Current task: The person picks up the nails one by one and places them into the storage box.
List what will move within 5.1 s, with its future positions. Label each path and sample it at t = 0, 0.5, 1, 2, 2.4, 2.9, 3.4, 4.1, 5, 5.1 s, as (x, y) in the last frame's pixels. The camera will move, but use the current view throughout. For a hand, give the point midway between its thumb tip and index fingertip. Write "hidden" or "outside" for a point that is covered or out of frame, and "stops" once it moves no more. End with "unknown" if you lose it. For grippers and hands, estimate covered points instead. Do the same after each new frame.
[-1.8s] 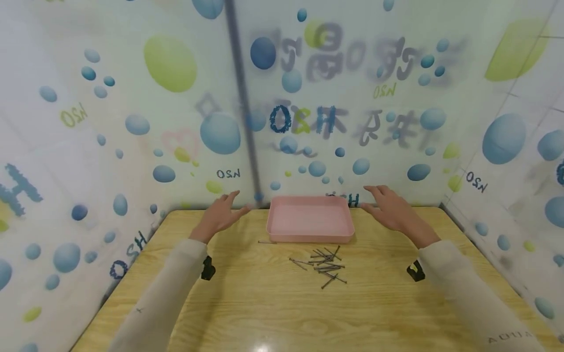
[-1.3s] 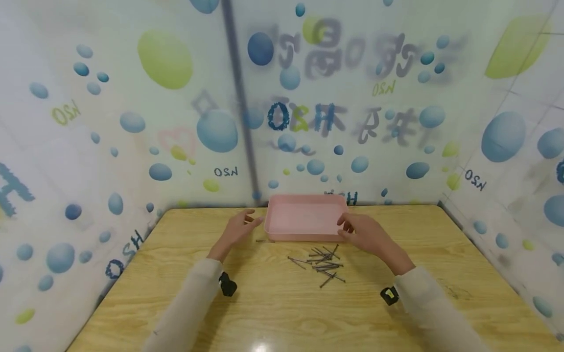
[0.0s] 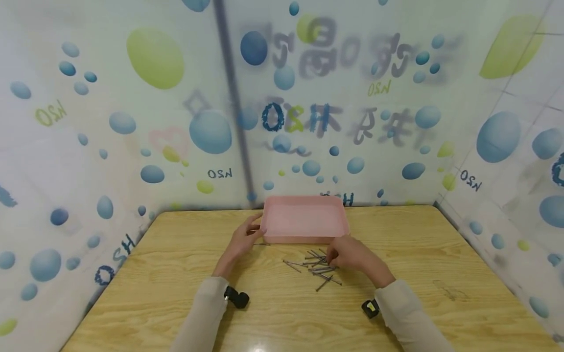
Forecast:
gray metal nail: hidden (330, 258) (331, 259) (330, 236) (329, 235) (328, 229) (328, 227) (329, 228) hidden hidden
gray metal nail: (262, 244) (262, 244) (262, 244) (262, 244) (259, 249) (280, 264) stops
left hand: (259, 222) (261, 235) stops
right hand: (324, 264) (325, 265) (327, 263) (329, 239) (330, 238) (328, 231) stops

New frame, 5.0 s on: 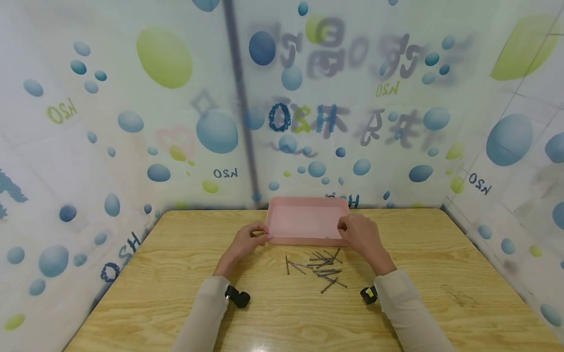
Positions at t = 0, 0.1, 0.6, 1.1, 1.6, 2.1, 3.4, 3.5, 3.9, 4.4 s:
gray metal nail: (337, 254) (337, 254) (337, 254) (337, 254) (335, 256) (336, 257) (336, 253) (336, 252) (336, 246) (337, 240)
right hand: (336, 230) (335, 230) (331, 237) (328, 251) (329, 255) (332, 257) (335, 253) (334, 252) (335, 246) (333, 241)

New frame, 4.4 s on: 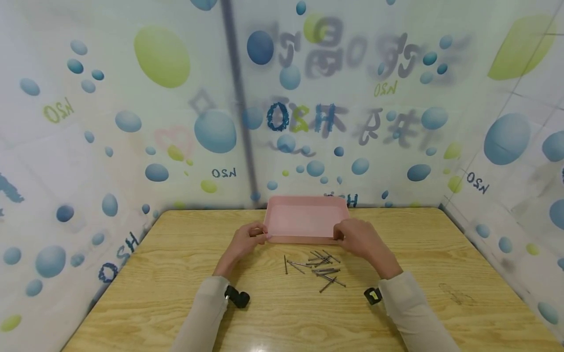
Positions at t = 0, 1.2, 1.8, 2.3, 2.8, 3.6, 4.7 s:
gray metal nail: (336, 240) (335, 230) (333, 225) (332, 224) (332, 224) (332, 226) (326, 228)
right hand: (332, 241) (332, 231) (329, 227) (328, 226) (329, 227) (328, 227) (327, 239)

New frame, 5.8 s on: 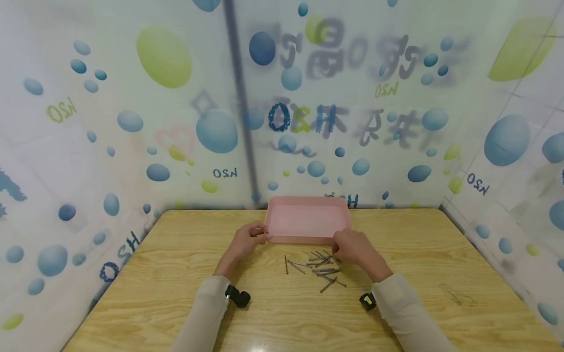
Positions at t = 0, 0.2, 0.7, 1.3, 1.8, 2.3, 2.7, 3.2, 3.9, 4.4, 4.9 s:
gray metal nail: (334, 258) (334, 257) (334, 255) (333, 253) (332, 249) (330, 244) (330, 242) (331, 236) (331, 233) (333, 231) (334, 228)
right hand: (333, 256) (334, 255) (338, 254) (338, 252) (339, 248) (336, 245) (334, 243) (330, 240) (334, 237) (337, 234) (338, 231)

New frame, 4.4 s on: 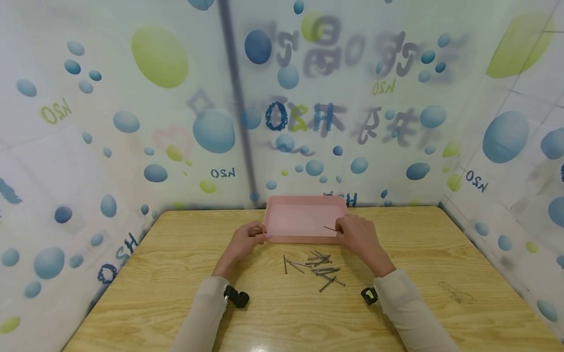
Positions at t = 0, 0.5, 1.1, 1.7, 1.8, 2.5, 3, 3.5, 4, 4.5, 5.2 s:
right hand: (336, 233) (337, 230) (337, 229) (333, 233) (331, 235) (323, 245) (320, 253) (321, 255) (323, 251) stops

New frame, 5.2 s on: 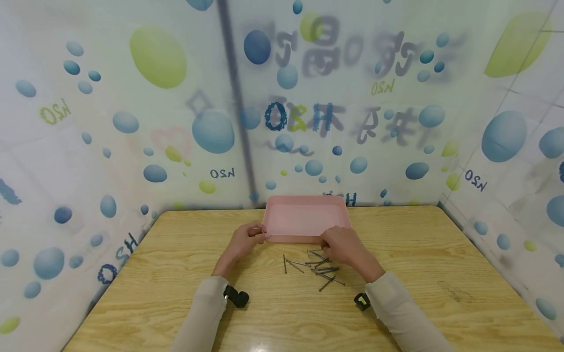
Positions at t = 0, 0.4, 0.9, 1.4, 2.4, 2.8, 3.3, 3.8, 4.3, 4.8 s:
gray metal nail: (316, 250) (317, 245) (320, 242) (322, 239) (330, 229) (333, 228) (334, 226) (333, 226) hidden hidden
right hand: (324, 247) (324, 246) (324, 243) (324, 239) (333, 231) (336, 229) (339, 228) (338, 227) (336, 227) (329, 233)

